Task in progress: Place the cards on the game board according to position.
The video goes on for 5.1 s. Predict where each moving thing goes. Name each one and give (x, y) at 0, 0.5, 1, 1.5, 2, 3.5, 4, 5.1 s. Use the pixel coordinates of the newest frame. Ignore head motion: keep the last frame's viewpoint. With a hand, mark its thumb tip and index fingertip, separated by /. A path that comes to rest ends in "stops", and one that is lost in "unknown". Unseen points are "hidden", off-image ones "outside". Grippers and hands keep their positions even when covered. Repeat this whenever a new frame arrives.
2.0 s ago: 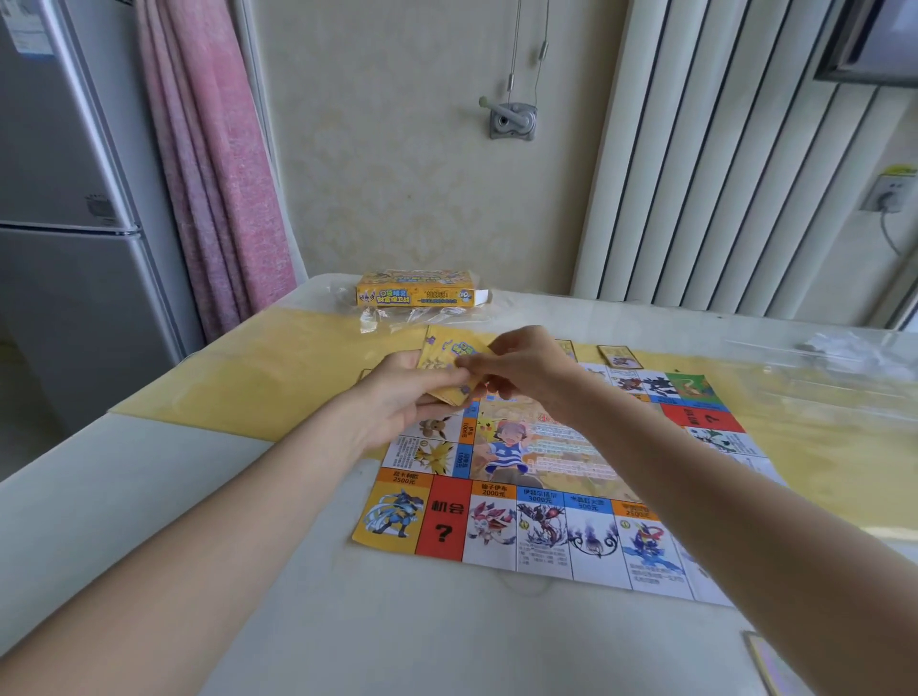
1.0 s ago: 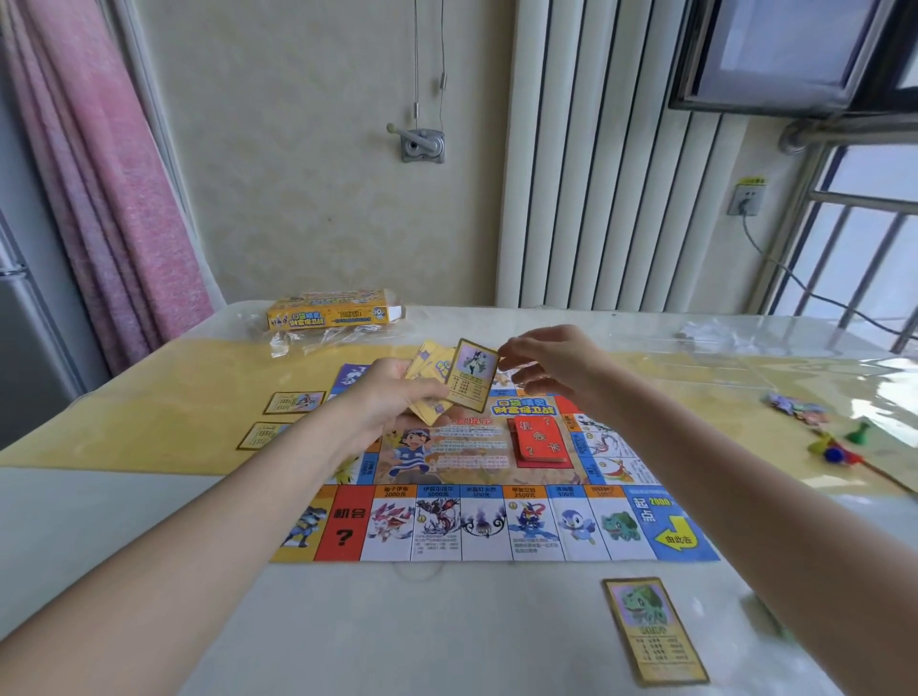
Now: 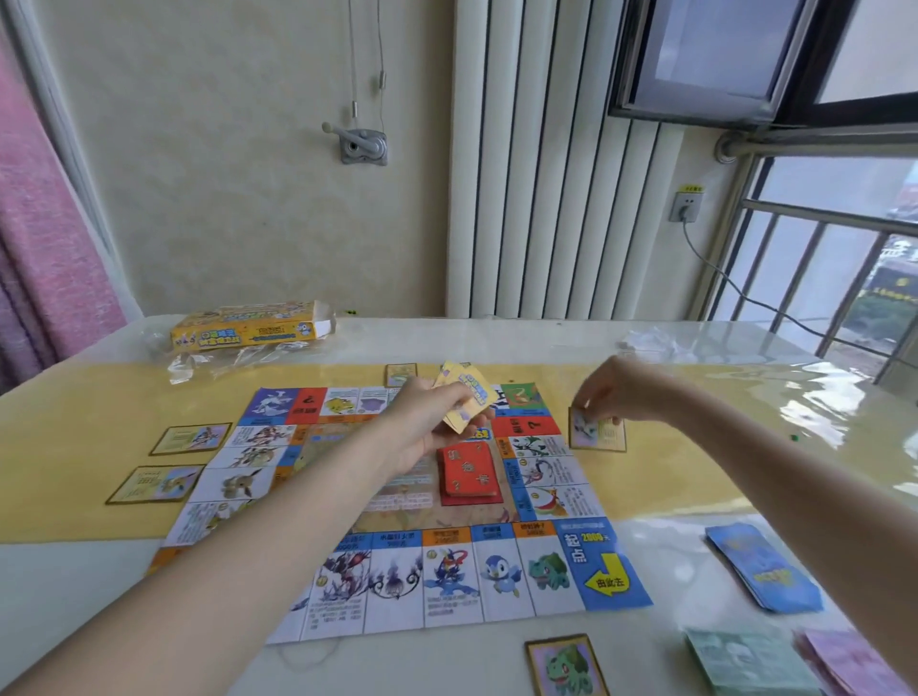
stack of yellow cards: (465, 395) (497, 405) (447, 387) (456, 395) (428, 382) (130, 458) (192, 447) (81, 468)
yellow Lucario card: hidden hidden hidden (492, 400) (475, 393) (192, 519) (244, 474) (113, 598)
left hand: (470, 397)/(477, 397) (484, 408)/(501, 405) (462, 399)/(471, 394) (469, 411)/(478, 412) (452, 398)/(458, 395) (123, 448)/(152, 460) (213, 465)/(215, 456) (66, 457)/(103, 465)
right hand: (594, 415)/(575, 410) (579, 433)/(577, 422) (520, 388)/(516, 391) (494, 361)/(484, 407) (533, 365)/(517, 400) (217, 485)/(224, 485) (274, 449)/(271, 453) (132, 563)/(158, 540)

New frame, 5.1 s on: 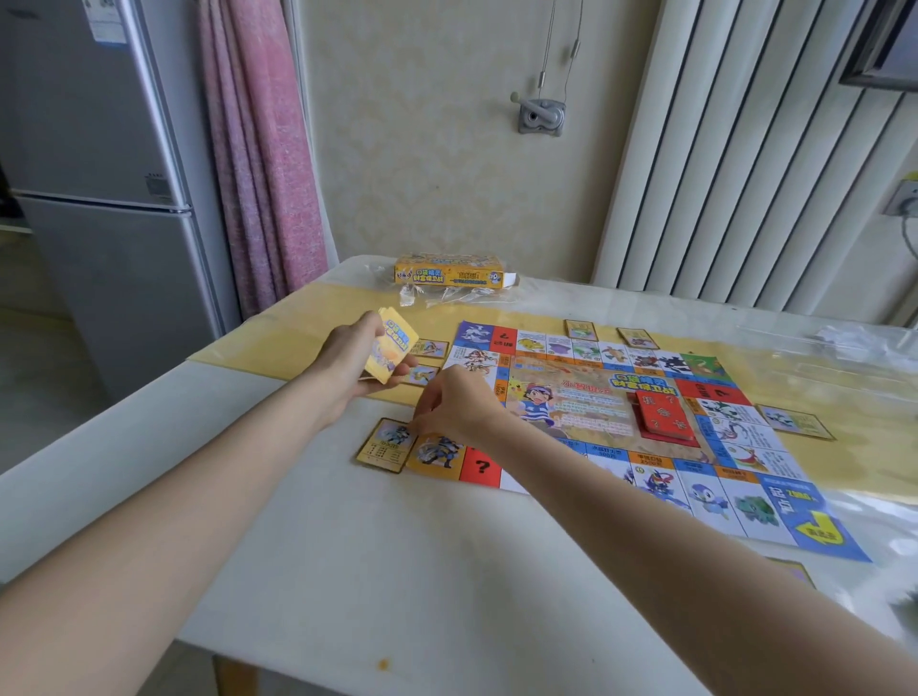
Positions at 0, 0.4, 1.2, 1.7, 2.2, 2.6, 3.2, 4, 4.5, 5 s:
stack of yellow cards: (390, 343) (477, 347) (535, 341) (538, 339) (471, 278) (504, 295) (520, 302) (571, 307) (580, 310) (566, 339)
yellow card with yellow creature: hidden hidden (583, 356) (584, 363) (544, 304) (533, 315) hidden hidden hidden (536, 320)
yellow Greninja card: hidden hidden hidden hidden hidden hidden hidden (604, 328) (617, 330) (628, 411)
left hand: (383, 334)/(403, 344) (489, 358)/(490, 347) (559, 364)/(558, 353) (558, 364)/(547, 347) (477, 294)/(489, 293) (513, 315)/(503, 295) (537, 314)/(539, 305) (583, 330)/(590, 328) (591, 338)/(601, 330) (577, 362)/(586, 360)
right hand: (409, 419)/(419, 410) (512, 340)/(517, 353) (645, 329)/(624, 333) (597, 361)/(594, 347) (555, 309)/(561, 301) (535, 318)/(543, 314) (541, 281)/(542, 297) (616, 358)/(597, 336) (653, 316)/(640, 315) (647, 402)/(643, 397)

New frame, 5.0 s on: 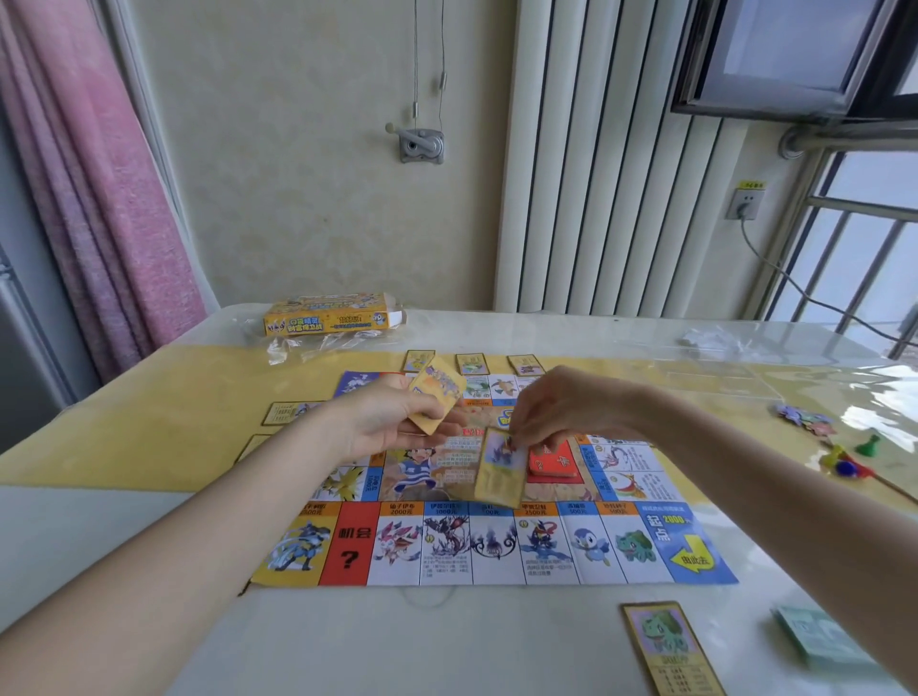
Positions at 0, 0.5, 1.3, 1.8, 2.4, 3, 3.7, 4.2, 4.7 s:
stack of yellow cards: (436, 393) (492, 472) (510, 483) (544, 485) (533, 452) (492, 412) (443, 395) (405, 304) (427, 338)
yellow Greninja card: (501, 468) (574, 645) (564, 637) stops
yellow Bulbasaur card: (671, 650) (671, 650) (671, 650) (663, 635) (684, 636) stops
yellow card with purple creature: hidden hidden hidden hidden (563, 500) (536, 435) (498, 428) (451, 347) (445, 356)
left hand: (449, 417)/(461, 412) (492, 452)/(520, 481) (511, 464)/(545, 497) (545, 467)/(575, 504) (541, 465)/(551, 466) (517, 435)/(513, 425) (469, 420)/(468, 406) (412, 312)/(420, 321) (425, 341)/(425, 353)
right hand: (523, 451)/(517, 447) (558, 603)/(565, 593) (582, 554)/(603, 539) (676, 649)/(677, 620) (581, 453)/(595, 455) (571, 399)/(564, 396) (516, 427)/(507, 404) (464, 355)/(475, 335) (444, 362)/(459, 348)

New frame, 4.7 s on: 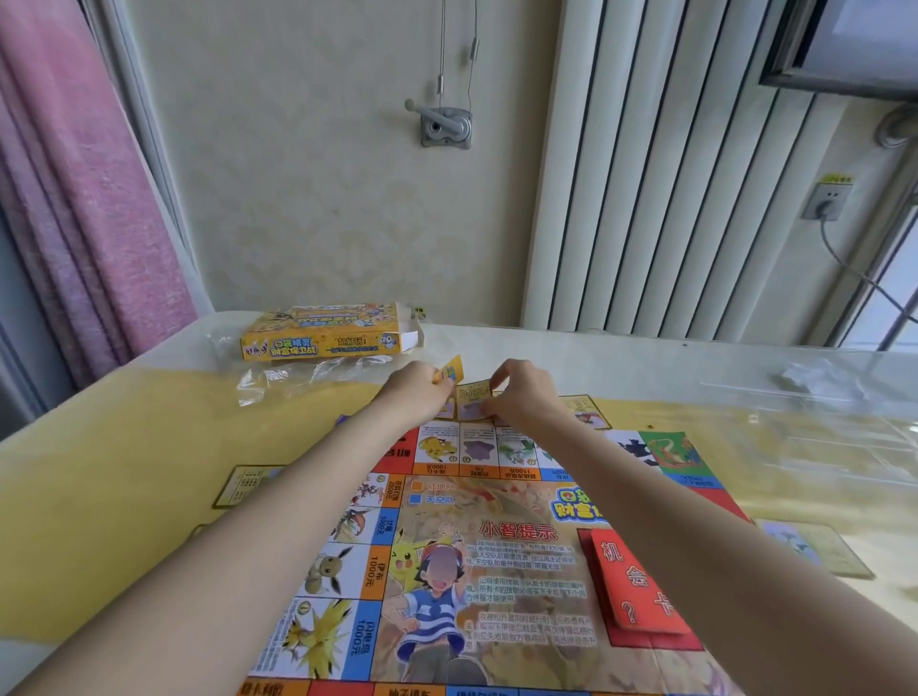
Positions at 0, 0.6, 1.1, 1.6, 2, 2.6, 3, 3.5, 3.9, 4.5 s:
stack of yellow cards: (450, 373) (475, 378) hidden hidden hidden hidden hidden hidden hidden hidden
yellow Sylveon card: hidden hidden (478, 408) (515, 449) (525, 471) (435, 664) outside outside outside outside
left hand: (448, 377)/(447, 393) (470, 380)/(473, 404) (505, 413)/(518, 429) (519, 474)/(540, 426) (487, 496)/(522, 462) (413, 677)/(454, 673) outside/(450, 683) outside outside outside
right hand: (472, 405)/(491, 385) (505, 409)/(509, 404) (508, 412)/(511, 414) (570, 459)/(559, 452) (579, 481)/(554, 424) outside outside outside outside outside

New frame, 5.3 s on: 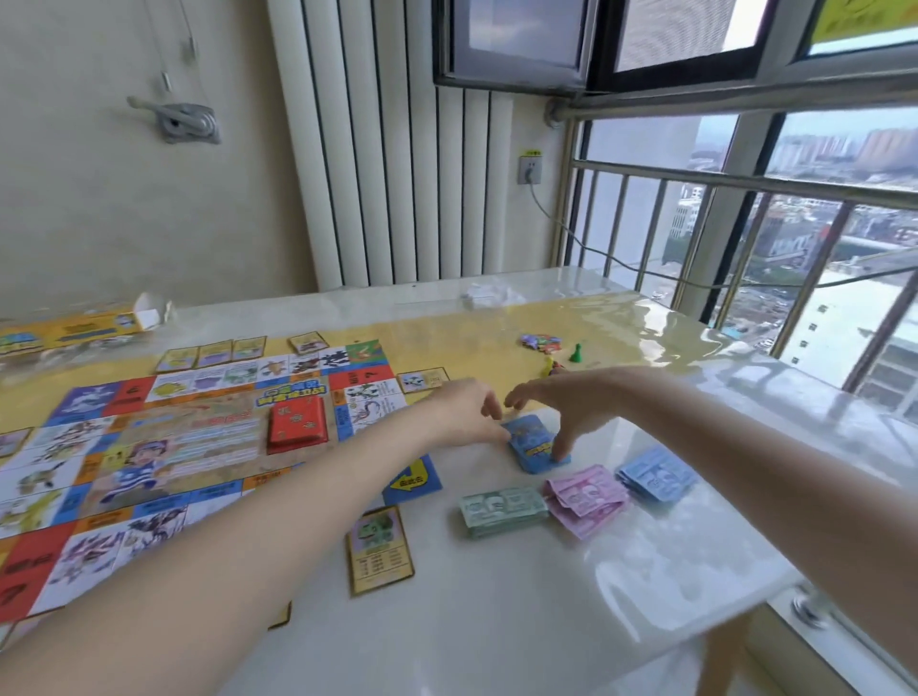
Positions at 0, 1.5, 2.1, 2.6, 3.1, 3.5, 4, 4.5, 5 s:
stack of blue cards: (534, 442) (327, 338) (302, 349) (322, 339) (223, 301) (227, 300) (244, 312) (242, 324) (247, 326)
blue card with black creature: hidden hidden (343, 356) (354, 355) (270, 303) (337, 318) (324, 333) stops
left hand: (519, 433)/(502, 416) (343, 331)/(350, 331) (326, 345)/(328, 346) (352, 359)/(347, 349) (255, 306)/(249, 302) (248, 301)/(243, 301) (261, 312)/(260, 315) (259, 322)/(256, 324) (269, 326)/(262, 326)
right hand: (555, 460)/(510, 409) (356, 362)/(350, 325) (373, 345)/(369, 336) (372, 352)/(373, 339) (288, 304)/(295, 310) (349, 319)/(355, 307) (327, 325)/(323, 321) (298, 324)/(294, 323) (329, 312)/(321, 313)

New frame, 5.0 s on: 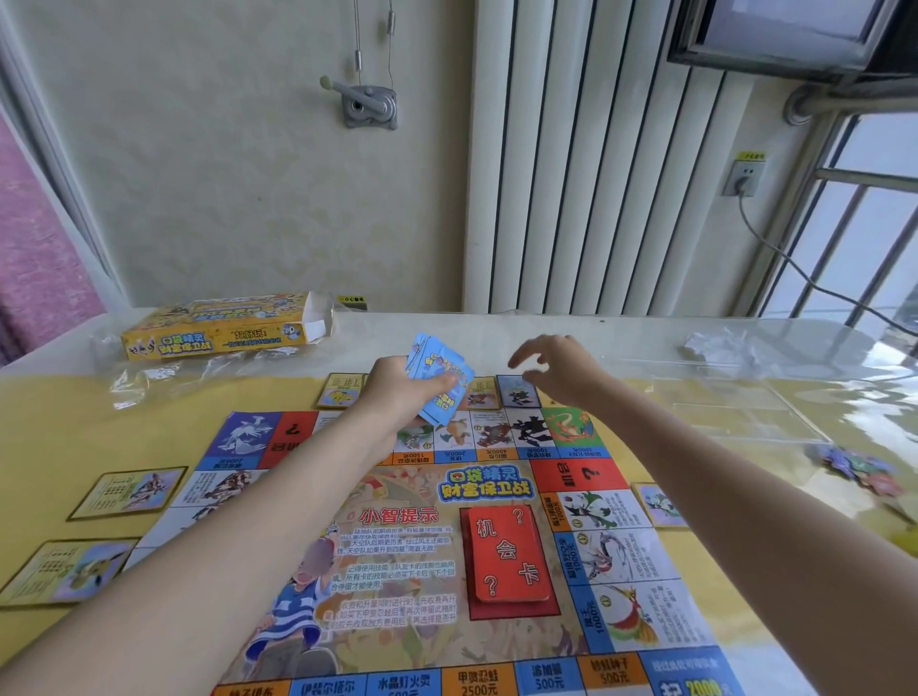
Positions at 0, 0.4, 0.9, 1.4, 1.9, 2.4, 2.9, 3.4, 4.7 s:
stack of blue cards: (439, 377) (486, 412) (510, 442) (527, 452) (536, 463) (537, 361) (514, 352) (456, 366) (477, 458)
blue card with orange creature: hidden (507, 423) (569, 460) (593, 465) (634, 453) (621, 351) (555, 404) (556, 372) hidden
left hand: (458, 375)/(451, 374) (517, 404)/(515, 407) (554, 436)/(547, 438) (578, 461)/(563, 444) (580, 461)/(569, 460) (576, 356)/(570, 362) (531, 368)/(513, 382) (468, 340)/(474, 362) (491, 421)/(501, 444)
right hand: (525, 359)/(511, 356) (525, 404)/(537, 421) (562, 528)/(582, 502) (660, 415)/(639, 394) (678, 446)/(657, 402) (638, 364)/(629, 365) (580, 396)/(587, 397) (567, 380)/(574, 370) (551, 457)/(552, 455)

